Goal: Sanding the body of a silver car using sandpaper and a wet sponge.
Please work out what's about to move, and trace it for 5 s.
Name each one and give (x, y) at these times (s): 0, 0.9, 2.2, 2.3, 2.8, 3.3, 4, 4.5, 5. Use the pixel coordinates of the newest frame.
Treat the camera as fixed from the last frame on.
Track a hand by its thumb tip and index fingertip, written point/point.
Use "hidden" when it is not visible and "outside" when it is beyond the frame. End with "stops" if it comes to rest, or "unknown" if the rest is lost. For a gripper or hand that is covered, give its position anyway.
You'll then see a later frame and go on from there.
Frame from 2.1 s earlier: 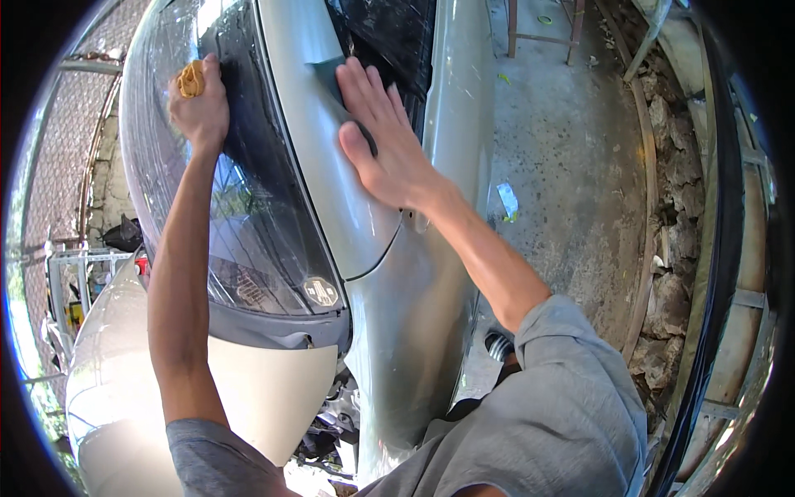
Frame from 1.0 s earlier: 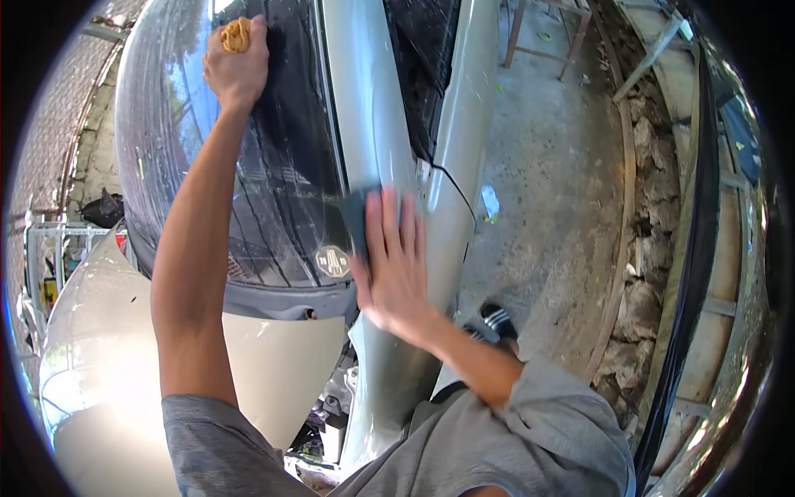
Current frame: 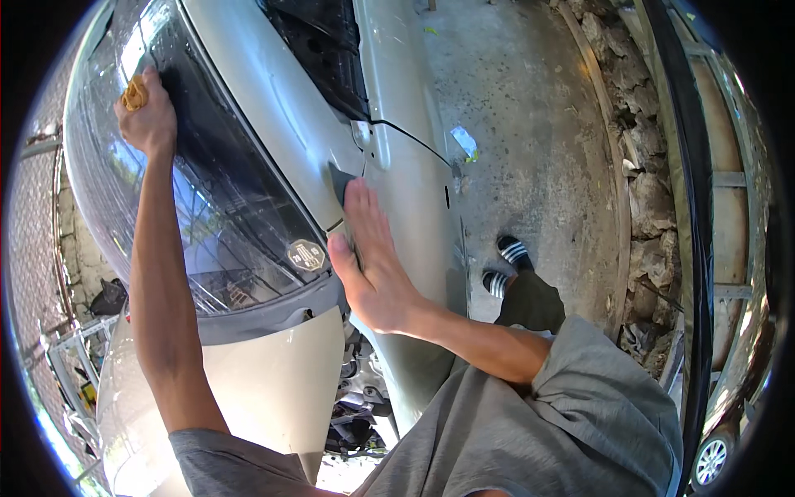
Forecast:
yellow sponge: (134, 93) (131, 102) (151, 88) (156, 80) hidden hidden hidden (148, 82) (152, 73)
dark gray sandpaper sheet: (343, 191) (355, 194) (303, 144) (238, 37) (353, 248) (328, 223) (341, 173) (363, 203) (272, 28)
left hand: (153, 64)/(136, 93) (148, 74)/(138, 97) (160, 69)/(137, 90) (165, 60)/(143, 82) (151, 55)/(141, 73) (152, 56)/(142, 71) (155, 58)/(145, 70) (152, 69)/(148, 76) (160, 56)/(150, 74)
right hand: (330, 221)/(361, 171) (354, 207)/(339, 149) (301, 143)/(272, 95) (263, 83)/(241, 39) (359, 256)/(336, 210) (351, 265)/(335, 213) (343, 216)/(367, 159) (353, 223)/(359, 159) (299, 62)/(286, 26)

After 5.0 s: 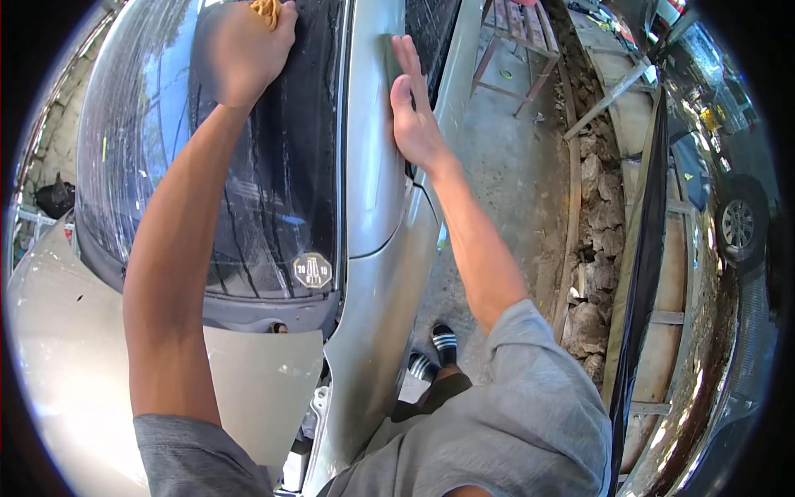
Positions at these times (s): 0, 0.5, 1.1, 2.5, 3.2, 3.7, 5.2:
yellow sponge: (266, 12) hidden hidden (260, 25) (255, 27) (287, 20) (225, 71)
dark gray sandpaper sheet: (393, 62) (335, 256) (342, 249) (364, 167) (352, 164) outside outside
left hand: (286, 4)/(263, 12) (274, 8)/(250, 16) (279, 0)/(251, 7) (283, 16)/(251, 15) (291, 19)/(259, 15) (301, 14)/(270, 9) (248, 59)/(229, 52)
right hand: (399, 107)/(397, 66) (336, 248)/(340, 195) (345, 268)/(357, 216) (353, 124)/(364, 73) (346, 180)/(357, 124) (368, 29)/outside outside

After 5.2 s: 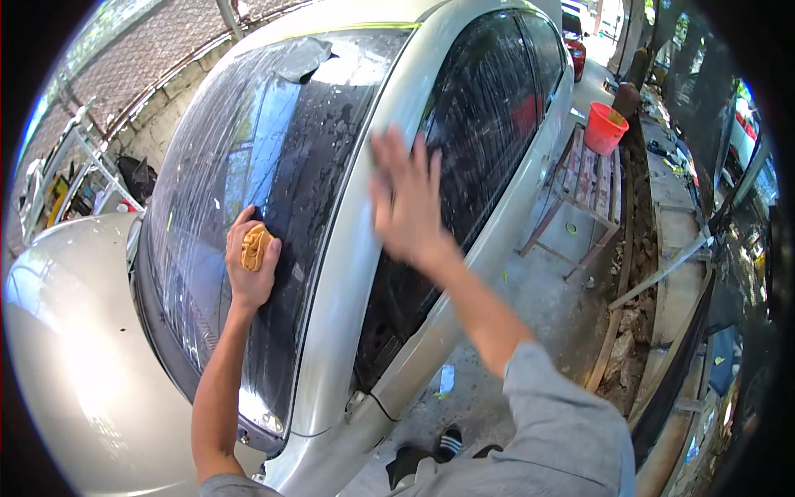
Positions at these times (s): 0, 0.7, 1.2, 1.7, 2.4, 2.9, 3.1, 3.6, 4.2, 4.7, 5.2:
yellow sponge: (255, 247) (226, 286) (237, 360) (402, 16) (450, 24) (281, 252) (365, 30) (466, 3) (275, 400) (360, 164) (311, 451)
dark gray sandpaper sheet: (381, 171) (393, 100) outside (563, 74) (604, 158) (588, 176) (586, 174) (568, 156) hidden hidden hidden
left hand: (274, 242)/(262, 226) (236, 275)/(226, 268) (229, 340)/(211, 338) (413, 15)/(396, 16) (453, 22)/(444, 10) (278, 212)/(263, 246) (375, 29)/(361, 39) (466, 5)/(452, 1) (266, 394)/(260, 403) (355, 167)/(329, 181) (298, 446)/(292, 453)
right hand: (373, 205)/(372, 159) (401, 113)/(380, 84) (489, 4)/outside (574, 69)/(562, 75) (612, 150)/(601, 156) (592, 165)/(582, 179) (590, 163)/(579, 175) (573, 145)/(563, 156) (525, 137)/(522, 135) (514, 64)/(517, 54) (503, 68)/(476, 46)

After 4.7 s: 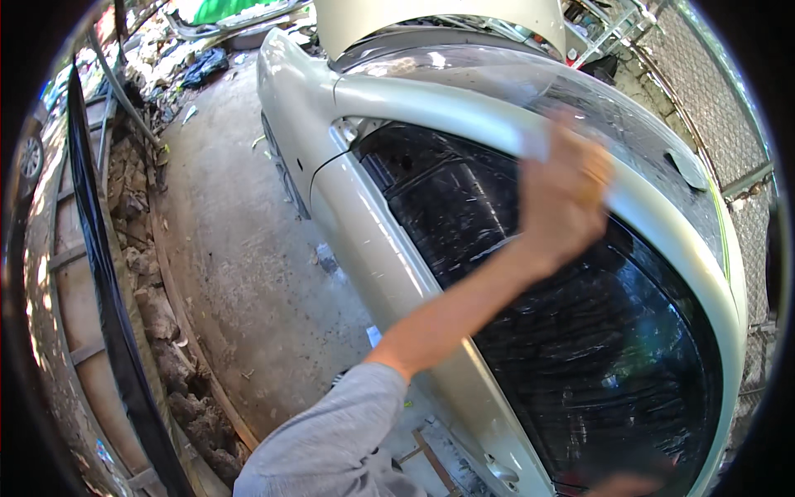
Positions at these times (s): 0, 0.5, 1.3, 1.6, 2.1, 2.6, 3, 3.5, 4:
yellow sponge: (594, 176) (323, 100) (722, 311) outside outside outside outside outside (691, 480)
dark gray sandpaper sheet: hidden hidden (653, 466) outside outside outside hidden hidden hidden
left hand: (591, 169)/(577, 135) (333, 87)/(327, 87) (728, 319)/(735, 293) outside outside outside outside outside (685, 485)/(692, 478)
right hand: (638, 475)/(645, 482) (666, 427)/(693, 399) (656, 484)/(668, 455) outside outside outside outside outside outside

